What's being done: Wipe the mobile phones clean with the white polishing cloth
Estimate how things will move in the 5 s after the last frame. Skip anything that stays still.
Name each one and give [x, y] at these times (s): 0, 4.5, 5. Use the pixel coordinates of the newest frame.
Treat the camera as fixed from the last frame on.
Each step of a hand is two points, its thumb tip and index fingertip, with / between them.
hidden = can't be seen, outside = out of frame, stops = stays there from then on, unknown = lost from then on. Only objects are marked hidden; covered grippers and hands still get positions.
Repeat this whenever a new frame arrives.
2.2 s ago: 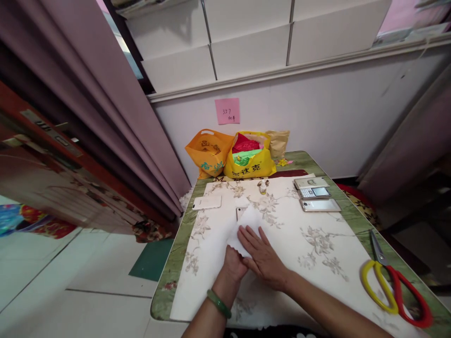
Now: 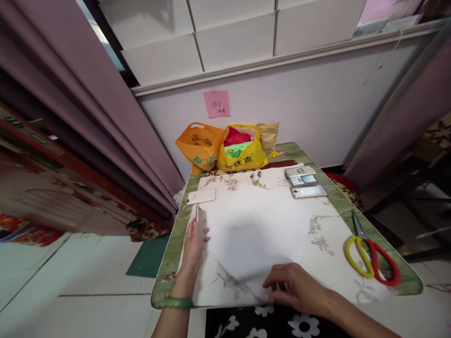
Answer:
white polishing cloth: [257, 240] [258, 245] [262, 249]
left hand: [198, 223]/[197, 217] [239, 225]/[248, 222] [237, 232]/[242, 227]
right hand: [271, 289]/[269, 289] [265, 224]/[261, 213] [311, 240]/[304, 234]

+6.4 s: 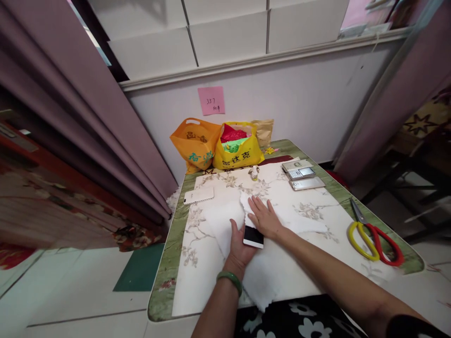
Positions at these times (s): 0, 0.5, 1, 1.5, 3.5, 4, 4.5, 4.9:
white and gold smartphone: [254, 233] [256, 231] hidden hidden hidden [265, 242] [262, 248] [262, 262]
white polishing cloth: [268, 240] [269, 244] [262, 243] [263, 243] [271, 241] [259, 238] [273, 246] [275, 262]
right hand: [249, 222]/[246, 206] [250, 203]/[248, 198] [249, 241]/[236, 232] [248, 233]/[237, 230] [262, 184]/[259, 191] [252, 213]/[256, 218] [256, 204]/[254, 212] [267, 214]/[257, 218]

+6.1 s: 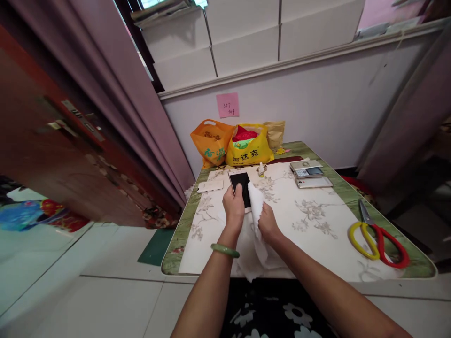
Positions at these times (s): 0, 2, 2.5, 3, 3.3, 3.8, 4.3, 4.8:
white and gold smartphone: [241, 191] [246, 187] [242, 186] [238, 184] [245, 195] [248, 212] [242, 194] [252, 205]
left hand: [242, 186]/[244, 191] [245, 189]/[245, 198] [242, 189]/[244, 198] [240, 187]/[242, 194] [248, 199]/[250, 204] [253, 205]/[248, 212] [244, 193]/[241, 202] [252, 203]/[250, 210]
right hand: [252, 206]/[247, 204] [252, 198]/[250, 196] [250, 202]/[247, 198] [249, 202]/[246, 198] [259, 193]/[256, 190] [258, 193]/[257, 197] [251, 199]/[250, 199] [257, 193]/[256, 195]

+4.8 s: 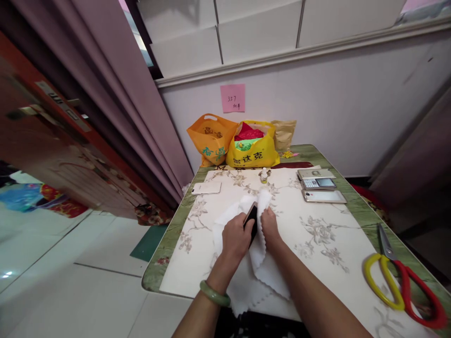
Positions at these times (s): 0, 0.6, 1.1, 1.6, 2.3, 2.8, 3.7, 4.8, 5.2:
white and gold smartphone: [251, 223] [248, 219] [230, 198] [245, 224] [246, 210] [239, 199] [244, 202] [251, 231] [242, 244]
left hand: [251, 220]/[248, 228] [249, 214]/[244, 224] [231, 197]/[233, 203] [246, 214]/[246, 221] [245, 212]/[247, 224] [233, 199]/[238, 209] [234, 208]/[238, 214] [245, 219]/[247, 230] [246, 221]/[246, 232]
right hand: [258, 206]/[257, 208] [254, 210]/[251, 213] [247, 212]/[244, 211] [264, 202]/[258, 206] [254, 209]/[253, 211] [248, 214]/[244, 219] [263, 201]/[257, 205] [261, 206]/[257, 212] [247, 210]/[245, 214]

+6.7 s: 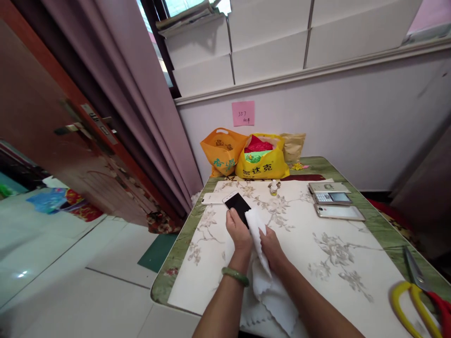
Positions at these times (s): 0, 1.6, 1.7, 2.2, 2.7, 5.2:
white and gold smartphone: [239, 208] [258, 253] [255, 254] [253, 223] [246, 227] [249, 230]
left hand: [232, 209]/[239, 216] [263, 236]/[262, 243] [262, 238]/[261, 244] [251, 233]/[248, 225] [248, 231]/[247, 224] [239, 231]/[240, 228]

